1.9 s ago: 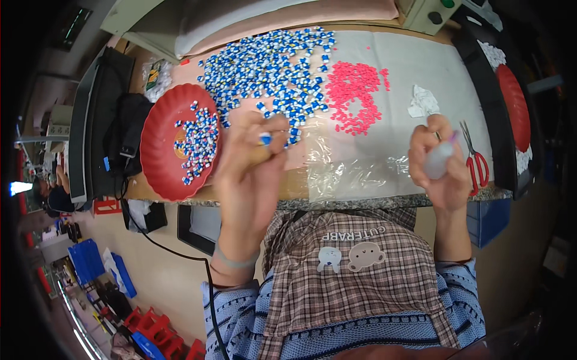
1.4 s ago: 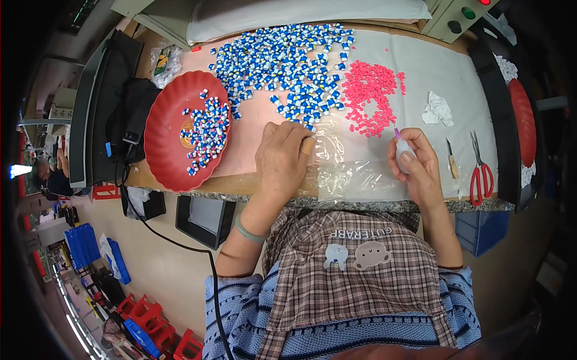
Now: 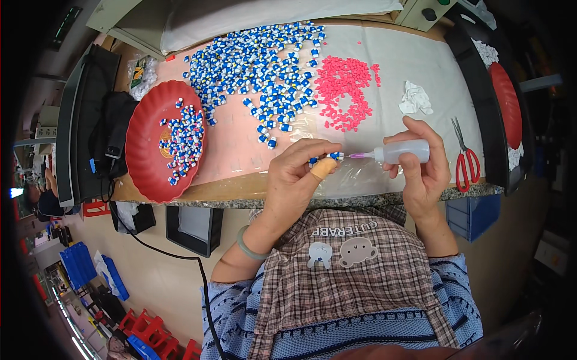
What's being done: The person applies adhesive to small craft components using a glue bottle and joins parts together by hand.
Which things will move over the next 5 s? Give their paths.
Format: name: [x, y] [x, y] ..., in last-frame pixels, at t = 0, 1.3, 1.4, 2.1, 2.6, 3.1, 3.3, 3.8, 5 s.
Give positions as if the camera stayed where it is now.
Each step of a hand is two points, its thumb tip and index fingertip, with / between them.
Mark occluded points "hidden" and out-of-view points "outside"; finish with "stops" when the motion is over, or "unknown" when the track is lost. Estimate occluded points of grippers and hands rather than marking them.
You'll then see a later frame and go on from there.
translucent glue bottle with purple nozzle: [402, 152] [391, 162] [392, 159] [375, 137] [376, 137] [370, 137] [377, 146] [364, 162] [369, 153]
small blue and white figurine: [314, 161] [313, 162] [314, 161] [303, 163] [299, 164] [294, 162] [306, 168] hidden [272, 143]
small blue and white figurine: [336, 156] [337, 159] [337, 159] [324, 159] [319, 159] [311, 156] [326, 160] [336, 166] hidden
small blue and white figurine: [262, 139] [262, 139] [262, 139] [262, 139] [262, 139] [262, 139] [262, 139] [262, 139] [286, 129]
left hand: [333, 161]/[336, 144] [335, 168]/[336, 151] [334, 167]/[335, 150] [318, 166]/[320, 152] [315, 165]/[318, 149] [309, 161]/[312, 147] [321, 165]/[325, 150] [333, 171]/[336, 158] [282, 136]/[283, 128]
right hand: [405, 154]/[406, 117] [379, 165]/[391, 131] [383, 162]/[395, 129] [371, 138]/[370, 128] [370, 141]/[365, 128] [367, 142]/[366, 130] [362, 154]/[366, 144] [347, 168]/[353, 162] [350, 160]/[354, 149]

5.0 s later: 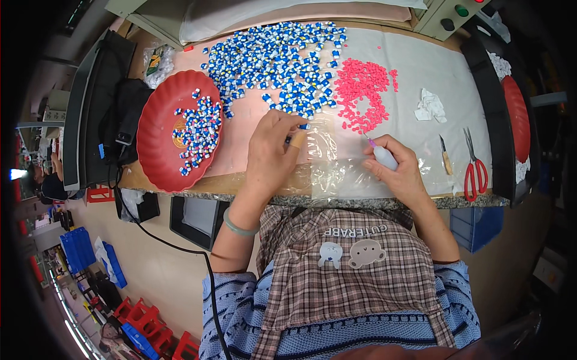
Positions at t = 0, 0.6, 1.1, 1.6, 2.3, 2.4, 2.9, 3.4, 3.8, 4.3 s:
translucent glue bottle with purple nozzle: [384, 157] [399, 151] [416, 157] [409, 164] [405, 167] [409, 163] [416, 134] [396, 123] [405, 128] [397, 151]
small blue and white figurine: [288, 139] [304, 149] [326, 171] [326, 174] [325, 173] [325, 172] [320, 171] [320, 171] [321, 171] [326, 172]
small blue and white figurine: hidden [309, 145] [334, 167] [334, 169] [334, 168] [333, 167] [328, 167] [327, 166] [329, 166] [334, 167]
small blue and white figurine: [303, 127] [329, 143] [353, 161] [353, 162] [353, 162] [352, 161] [346, 161] [346, 160] [347, 160] [353, 162]
left hand: [299, 133]/[301, 126] [327, 142]/[330, 137] [351, 169]/[356, 153] [350, 171]/[356, 155] [350, 171]/[356, 155] [349, 170]/[355, 155] [342, 168]/[349, 155] [341, 169]/[348, 155] [343, 168]/[349, 155] [350, 169]/[356, 155]
right hand: [364, 162]/[370, 152] [396, 150]/[395, 138] [415, 155]/[419, 129] [407, 164]/[414, 135] [397, 169]/[409, 139] [403, 163]/[413, 137] [401, 135]/[406, 122] [390, 122]/[393, 113] [389, 129]/[391, 129] [376, 158]/[375, 157]

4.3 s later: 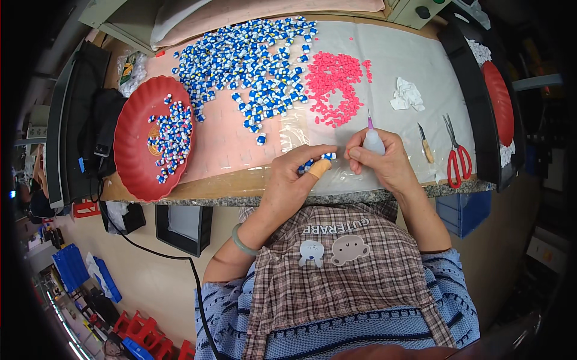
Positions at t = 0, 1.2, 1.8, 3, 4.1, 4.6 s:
translucent glue bottle with purple nozzle: [373, 142] [357, 152] [360, 151] [375, 145] [390, 150] [382, 155]
small blue and white figurine: [309, 164] hidden hidden hidden [298, 169] [299, 170]
small blue and white figurine: [329, 157] [335, 167] [332, 163] hidden [306, 162] [308, 164]
small blue and white figurine: [261, 139] [261, 139] [261, 139] [261, 139] [325, 154] [327, 156]
left hand: [326, 164]/[332, 150] [323, 170]/[337, 155] [331, 171]/[334, 154] [264, 146]/[260, 135] [322, 163]/[326, 148] [326, 165]/[327, 150]
right hand: [352, 151]/[351, 150] [339, 165]/[340, 143] [339, 162]/[345, 140] [353, 150]/[355, 142] [389, 149]/[393, 120] [382, 156]/[386, 124]

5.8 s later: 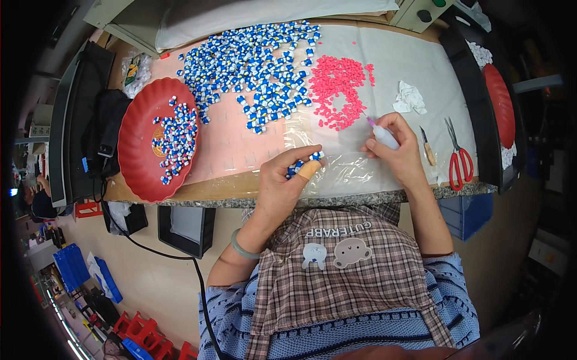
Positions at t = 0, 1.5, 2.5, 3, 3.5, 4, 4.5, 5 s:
translucent glue bottle with purple nozzle: [385, 137] [364, 149] [369, 147] [369, 148] [368, 150] [379, 144] [390, 149] [384, 155]
small blue and white figurine: [317, 156] [331, 158] [283, 145] hidden hidden hidden hidden hidden
small blue and white figurine: hidden hidden hidden [308, 102] [315, 111] [320, 138] [327, 148] [329, 151]
left hand: [313, 164]/[317, 148] [328, 166]/[332, 148] [266, 132]/[286, 130] [304, 108]/[306, 98] [308, 115]/[316, 107] [309, 138]/[321, 125] [323, 155]/[327, 140] [325, 160]/[329, 145]
right hand: [369, 142]/[374, 127] [342, 157]/[343, 155] [348, 151]/[348, 147] [347, 153]/[348, 150] [352, 154]/[351, 144] [373, 145]/[373, 129] [387, 148]/[392, 118] [381, 155]/[389, 124]

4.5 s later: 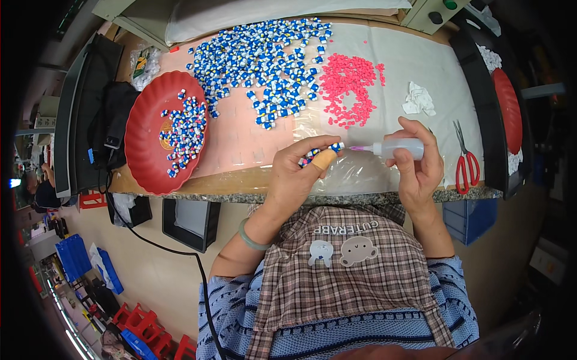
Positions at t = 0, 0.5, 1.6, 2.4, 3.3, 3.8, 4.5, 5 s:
translucent glue bottle with purple nozzle: [399, 149] [393, 156] [394, 135] [361, 131] [362, 149] [362, 150] [372, 147] [377, 149]
small blue and white figurine: [336, 147] [338, 150] [322, 147] [320, 151] [336, 158] [337, 160] [314, 153] hidden
left hand: [332, 153]/[336, 139] [334, 158]/[339, 143] [318, 155]/[322, 140] [315, 158]/[321, 143] [332, 164]/[336, 149] [331, 166]/[338, 150] [303, 146]/[319, 143] [296, 109]/[289, 106]
right hand: [396, 148]/[402, 119] [390, 155]/[399, 125] [382, 140]/[388, 125] [356, 131]/[359, 119] [342, 158]/[344, 156] [342, 159]/[345, 158] [350, 153]/[353, 150] [356, 153]/[359, 151]

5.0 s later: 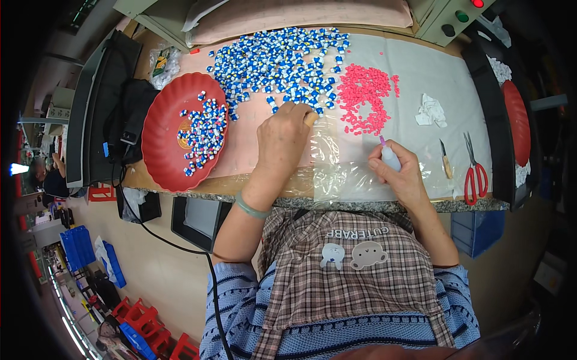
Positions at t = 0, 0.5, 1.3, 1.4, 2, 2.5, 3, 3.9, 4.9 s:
translucent glue bottle with purple nozzle: [390, 158] [392, 157] [413, 151] [416, 149] [411, 166] [407, 167] [405, 168] [381, 141] [377, 156]
small blue and white figurine: hidden hidden hidden [343, 156] [353, 164] [354, 164] [354, 164] [343, 164] [346, 163]
left hand: [314, 116]/[308, 113] [316, 132]/[312, 122] [336, 152]/[343, 148] [339, 156]/[349, 148] [350, 172]/[357, 157] [351, 172]/[358, 158] [351, 171]/[359, 155] [339, 170]/[347, 155] [344, 170]/[349, 152]
right hand: [370, 162]/[373, 159] [372, 161]/[375, 160] [404, 151]/[406, 138] [406, 151]/[411, 134] [411, 165]/[416, 133] [404, 166]/[411, 136] [400, 167]/[409, 138] [374, 139]/[373, 130] [356, 163]/[355, 160]

